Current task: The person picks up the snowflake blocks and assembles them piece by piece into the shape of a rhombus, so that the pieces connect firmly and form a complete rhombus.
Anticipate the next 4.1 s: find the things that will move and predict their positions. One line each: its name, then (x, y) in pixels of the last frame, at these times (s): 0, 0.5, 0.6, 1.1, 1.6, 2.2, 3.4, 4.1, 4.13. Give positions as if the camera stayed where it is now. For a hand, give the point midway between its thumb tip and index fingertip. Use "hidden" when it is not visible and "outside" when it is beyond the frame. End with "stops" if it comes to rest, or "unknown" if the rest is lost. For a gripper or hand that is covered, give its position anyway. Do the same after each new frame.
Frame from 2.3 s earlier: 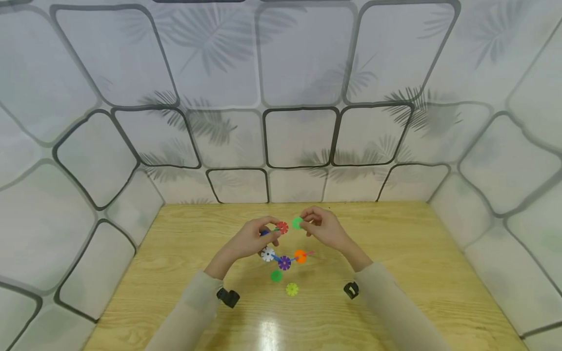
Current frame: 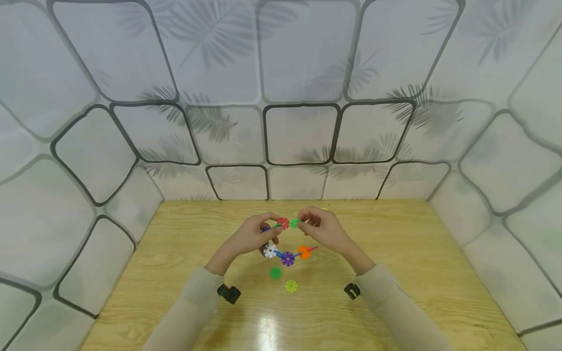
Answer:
right hand: (297, 224) (295, 226) (295, 227) (296, 228) (296, 227) (296, 227) (320, 213) (326, 212) (326, 212)

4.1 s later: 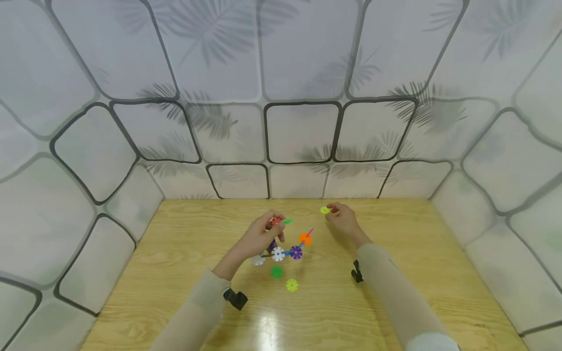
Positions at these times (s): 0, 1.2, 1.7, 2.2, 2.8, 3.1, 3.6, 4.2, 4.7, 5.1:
yellow snowflake block: (325, 210) (325, 209) (324, 212) (326, 214) (320, 210) (315, 208) (309, 209) (302, 210) (298, 213) (296, 214)
right hand: (327, 211) (324, 210) (324, 213) (326, 214) (321, 209) (316, 206) (309, 206) (303, 207) (300, 209) (298, 210)

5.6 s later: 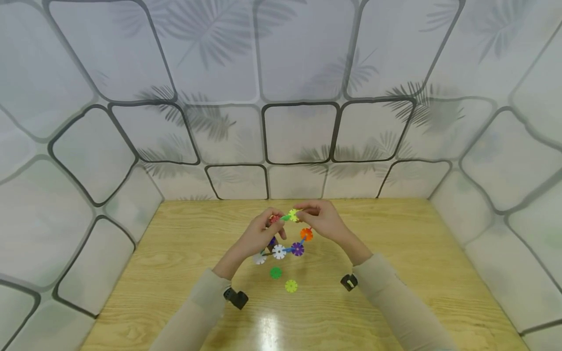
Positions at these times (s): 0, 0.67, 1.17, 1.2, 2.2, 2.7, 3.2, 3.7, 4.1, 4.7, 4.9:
multicolored snowflake block assembly: (284, 240) (284, 239) (285, 238) (285, 238) (281, 244) (272, 237) (270, 234) (271, 233) (273, 234) stops
green snowflake block: (284, 217) (284, 217) (283, 216) (283, 216) (276, 219) (264, 213) stops
yellow snowflake block: (293, 215) (291, 216) (290, 215) (290, 215) (284, 217) (271, 209) (266, 206) (267, 206) (270, 207) stops
left hand: (286, 219) (284, 217) (284, 217) (284, 217) (287, 221) (273, 211) (268, 209) (269, 209) (271, 208) stops
right hand: (295, 211) (293, 210) (293, 211) (293, 211) (288, 215) (295, 215) (295, 238) (291, 266) (291, 277) (292, 285) (293, 285)

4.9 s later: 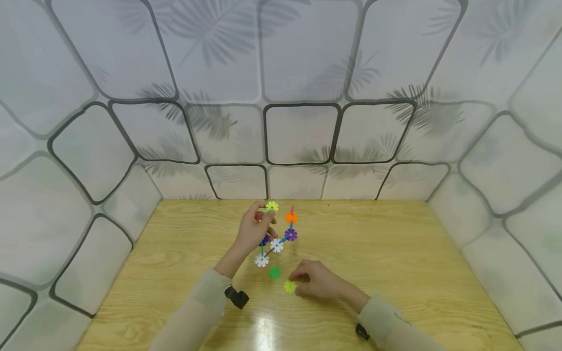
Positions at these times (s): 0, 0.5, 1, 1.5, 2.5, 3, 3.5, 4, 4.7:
multicolored snowflake block assembly: (275, 234) (275, 234) (274, 234) (275, 236) (278, 237) (280, 239) (283, 241) (284, 244) (284, 246)
green snowflake block: (265, 212) (265, 212) (264, 212) (265, 212) (268, 214) (271, 215) (274, 218) (277, 219) (281, 221)
yellow snowflake block: (272, 207) (272, 207) (270, 206) (272, 208) (275, 209) (278, 211) (281, 213) (284, 216) (287, 218)
yellow snowflake block: (290, 287) (289, 287) (291, 284) (298, 262) (309, 217) (305, 210) (300, 208) (295, 211) (294, 213)
left hand: (274, 209) (273, 209) (272, 208) (274, 210) (276, 212) (280, 214) (284, 211) (287, 215) (288, 218)
right hand: (292, 286) (290, 286) (292, 283) (299, 260) (311, 216) (307, 209) (301, 207) (297, 211) (295, 213)

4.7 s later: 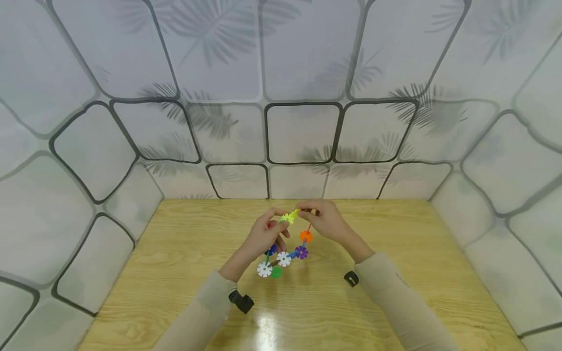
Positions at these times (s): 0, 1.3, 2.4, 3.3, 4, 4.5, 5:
multicolored snowflake block assembly: (285, 246) (284, 249) (272, 233) (272, 232) (271, 232) (273, 234) (275, 238)
yellow snowflake block: (288, 217) (277, 219) (259, 208) (258, 207) (258, 208) (260, 209) (264, 212)
yellow snowflake block: (295, 213) (284, 214) (265, 203) (264, 201) (264, 202) (266, 203) (270, 206)
green snowflake block: (277, 272) (277, 272) (277, 272) (275, 273) (278, 272) (289, 259) (301, 229)
left hand: (289, 218) (284, 218) (266, 206) (265, 203) (265, 204) (266, 205) (270, 209)
right hand: (296, 213) (293, 214) (289, 256) (275, 270) (277, 272) (288, 255) (301, 225)

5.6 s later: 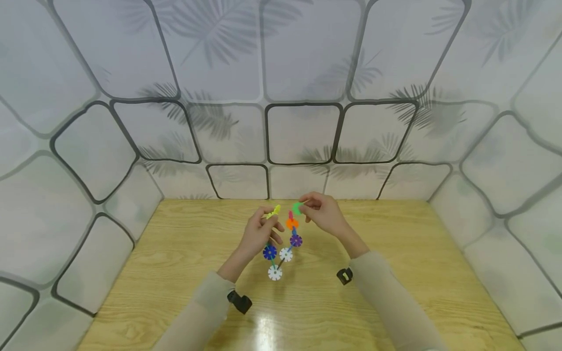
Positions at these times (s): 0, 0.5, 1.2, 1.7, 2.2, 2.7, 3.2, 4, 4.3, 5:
green snowflake block: (298, 209) (293, 206) (289, 208) stops
right hand: (299, 205) (294, 202) (288, 204) (290, 201) (295, 208) (290, 212) (288, 212) (288, 206) stops

